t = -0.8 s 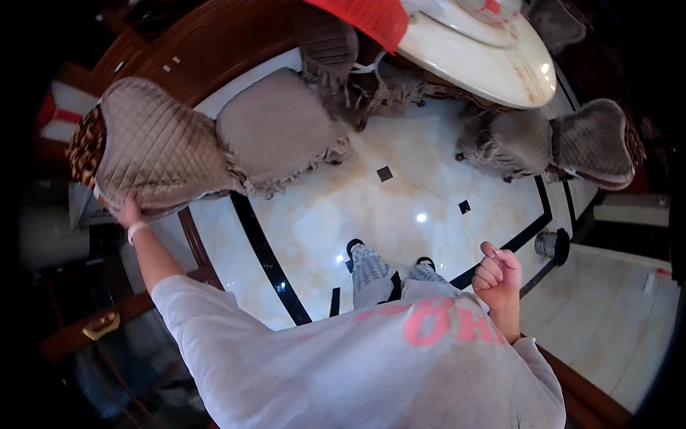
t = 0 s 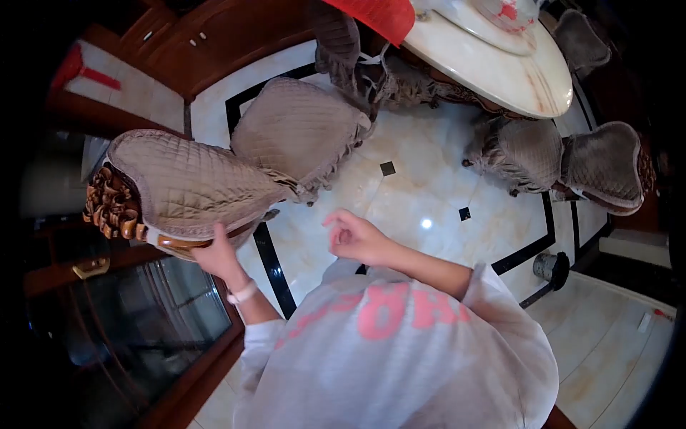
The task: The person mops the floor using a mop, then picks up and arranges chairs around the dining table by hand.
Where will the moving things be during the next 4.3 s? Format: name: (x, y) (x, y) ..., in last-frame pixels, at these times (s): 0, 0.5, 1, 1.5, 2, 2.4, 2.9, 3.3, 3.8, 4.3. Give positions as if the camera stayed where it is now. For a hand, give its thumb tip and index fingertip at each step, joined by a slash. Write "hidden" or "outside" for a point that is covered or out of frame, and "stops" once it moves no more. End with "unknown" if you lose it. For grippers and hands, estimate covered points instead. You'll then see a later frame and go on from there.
carved wooden chair with quilted cover: (236, 172) (247, 182) (267, 178) (321, 187) (350, 202) (346, 194) (321, 176) (254, 120) (261, 77) (261, 77)
left hand: (218, 220)/(200, 234) (128, 257)/(113, 269) (98, 235)/(77, 212) (91, 258)/(69, 202) unknown
right hand: (332, 251)/(326, 229) (290, 230)/(276, 205) (344, 221)/(331, 193) (418, 266)/(407, 227) (461, 314)/(466, 279) (462, 289)/(468, 258) (489, 270)/(500, 235) (503, 257)/(511, 232) (359, 242)/(357, 244) (290, 81)/(288, 84)

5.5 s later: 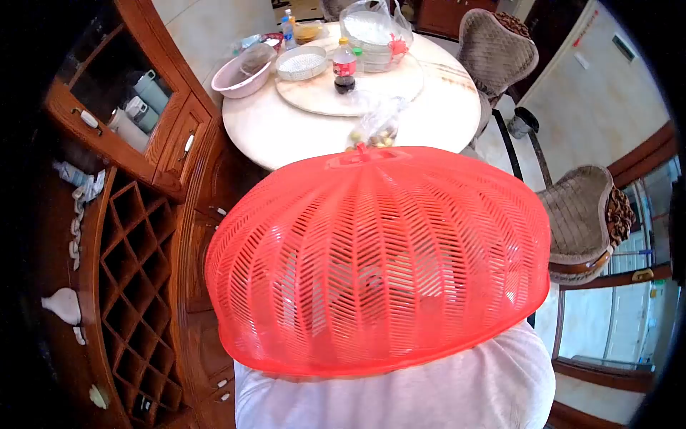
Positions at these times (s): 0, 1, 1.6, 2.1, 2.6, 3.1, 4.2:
carved wooden chair with quilted cover: (573, 223) (573, 223) (573, 223) (573, 223) (586, 219) (589, 216) (612, 203)
red mesh food cover: (377, 263) (265, 259) (291, 220) stops
left hand: (302, 229)/(283, 214) (262, 284)/(245, 272) (436, 291)/(424, 266) (559, 277)/(565, 249) (587, 268)/(597, 242) (587, 265)/(590, 235) (611, 207)/(612, 200)
right hand: (368, 220)/(361, 215) (358, 243)/(357, 237) (466, 402)/(459, 401) (564, 309)/(561, 305) (616, 235)/(608, 221) (605, 209)/(594, 197) (591, 250)/(587, 251)

